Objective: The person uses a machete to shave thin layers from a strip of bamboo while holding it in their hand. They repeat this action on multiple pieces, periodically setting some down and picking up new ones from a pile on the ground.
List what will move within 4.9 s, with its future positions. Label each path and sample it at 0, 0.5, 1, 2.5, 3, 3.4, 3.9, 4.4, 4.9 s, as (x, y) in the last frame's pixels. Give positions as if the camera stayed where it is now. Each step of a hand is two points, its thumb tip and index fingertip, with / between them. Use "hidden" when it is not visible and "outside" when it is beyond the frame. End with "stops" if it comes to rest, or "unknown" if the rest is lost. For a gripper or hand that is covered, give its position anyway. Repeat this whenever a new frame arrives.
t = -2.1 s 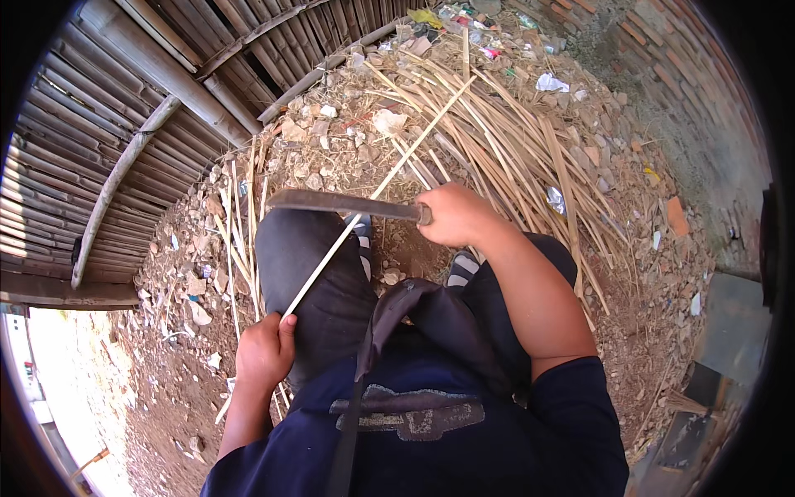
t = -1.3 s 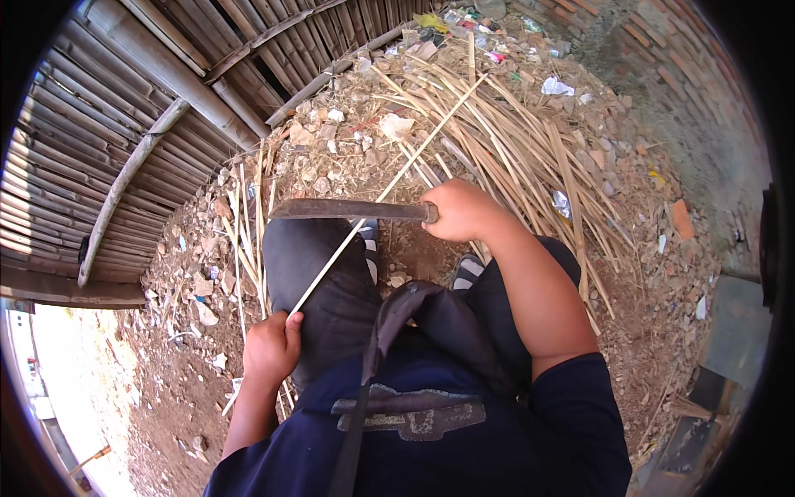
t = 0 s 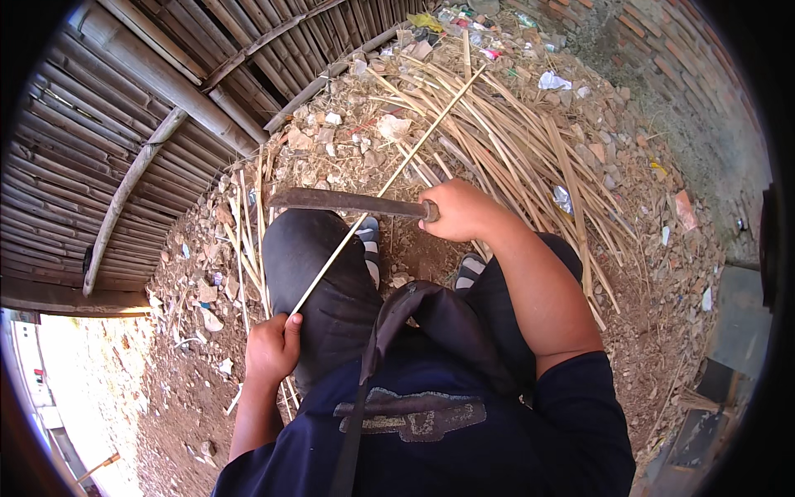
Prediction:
machete: (370, 204) (371, 204) (370, 204) (369, 217) (396, 171) (377, 207) (390, 179) stops
right hand: (426, 227)/(426, 212) (423, 227)/(425, 212) (427, 227)/(424, 212) (428, 234)/(425, 224) (439, 213)/(438, 195) (433, 226)/(427, 210) (441, 215)/(439, 200) stops

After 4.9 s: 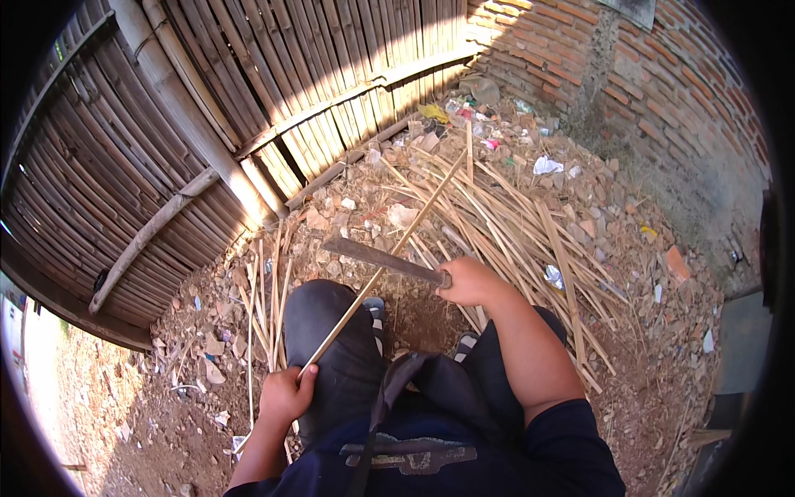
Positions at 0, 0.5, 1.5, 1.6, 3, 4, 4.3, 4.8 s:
machete: (397, 263) (397, 265) (395, 264) (396, 265) (397, 276) (373, 303) (404, 253) (394, 271)
right hand: (440, 293)/(439, 282) (436, 298)/(438, 286) (432, 300)/(438, 285) (432, 300)/(437, 285) (441, 300)/(445, 285) (428, 309)/(428, 297) (442, 285)/(443, 272) (438, 294)/(441, 283)

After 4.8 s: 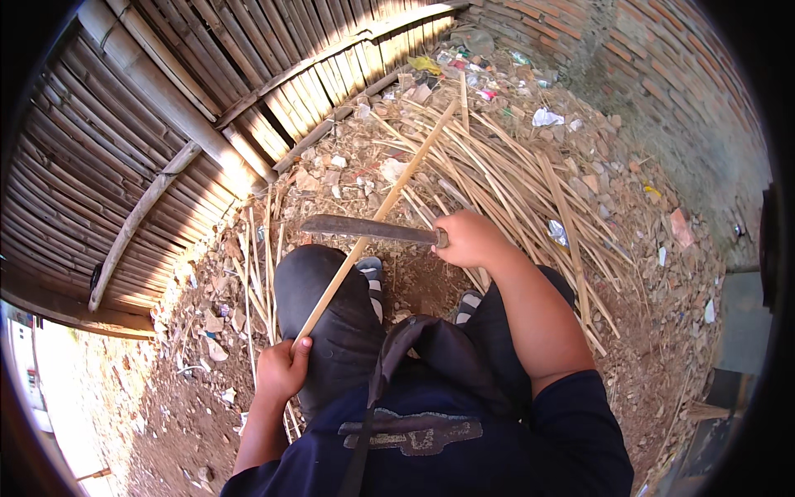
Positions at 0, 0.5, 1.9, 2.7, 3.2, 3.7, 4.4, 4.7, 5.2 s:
machete: (388, 230) (388, 229) (401, 208) (390, 225) (387, 239) (385, 243) (399, 223) stops

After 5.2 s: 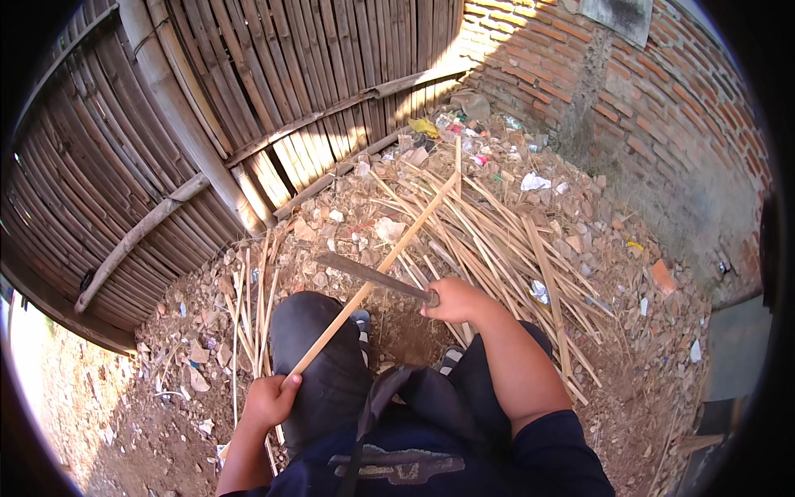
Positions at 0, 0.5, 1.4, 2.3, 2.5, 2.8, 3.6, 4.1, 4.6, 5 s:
machete: (389, 282) (387, 287) (372, 300) (390, 268) (361, 319) (391, 269) (369, 306) (376, 294) (387, 278) (383, 284)
right hand: (422, 315)/(428, 301) (424, 319)/(426, 303) (421, 317)/(423, 304) (425, 301)/(429, 290) (413, 328)/(415, 314) (426, 304)/(429, 292) (418, 322)/(416, 306) (421, 318)/(420, 301) stops

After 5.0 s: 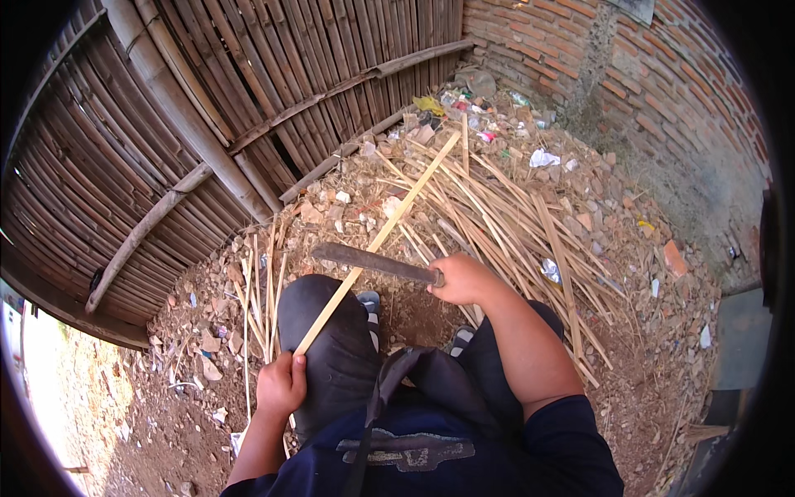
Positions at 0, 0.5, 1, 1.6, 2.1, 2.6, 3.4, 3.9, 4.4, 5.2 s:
machete: (390, 265) (388, 266) (388, 266) (387, 267) (386, 266) (387, 268) (380, 273) (404, 233) (393, 270) (374, 271)
long thin bamboo strip: (348, 283) (347, 283) (347, 283) (346, 283) (345, 282) (345, 282) (336, 272) (345, 280) (343, 283) (347, 288)
right hand: (429, 291)/(430, 277) (429, 293)/(432, 281) (429, 293)/(432, 283) (428, 294)/(431, 283) (427, 296)/(429, 280) (426, 297)/(429, 282) (430, 293)/(429, 277) (440, 274)/(442, 254) (432, 285)/(442, 272) (425, 293)/(424, 279)

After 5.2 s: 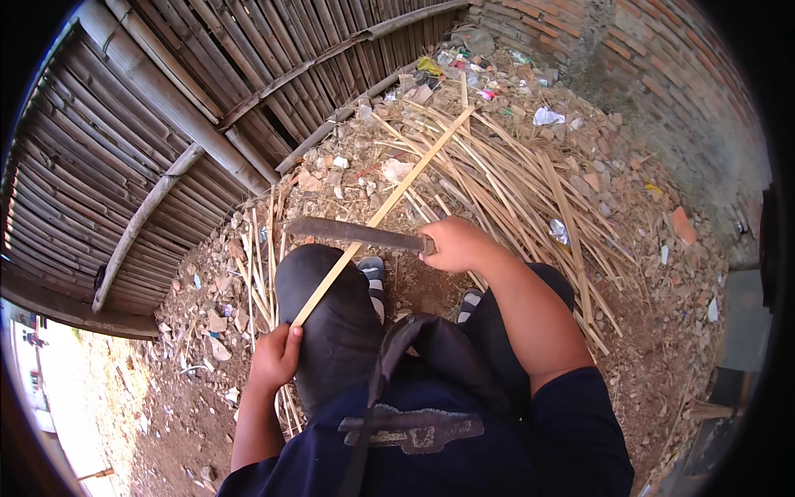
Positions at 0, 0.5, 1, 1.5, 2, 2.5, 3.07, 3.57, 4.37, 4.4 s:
machete: (374, 236) (379, 230) (380, 230) (383, 219) (376, 242) (367, 260) (367, 258) (365, 256) (527, 205) (540, 210)
long thin bamboo strip: (347, 256) (350, 255) (349, 255) (350, 255) (348, 256) (344, 260) (343, 258) (344, 257) (250, 273) (250, 275)
left hand: (297, 328)/(287, 347) (291, 325)/(287, 346) (287, 324)/(286, 350) (287, 323)/(288, 350) (301, 330)/(290, 350) (302, 331)/(288, 348) (300, 330)/(287, 348) (302, 328)/(288, 347) (243, 339)/(241, 351) (243, 341)/(241, 354)
right hand: (428, 257)/(427, 242) (429, 257)/(432, 243) (431, 259)/(432, 245) (431, 258)/(428, 238) (430, 267)/(428, 248) (425, 278)/(422, 259) (423, 275)/(419, 258) (422, 273)/(418, 256) (538, 253)/(548, 244) (548, 260)/(557, 255)

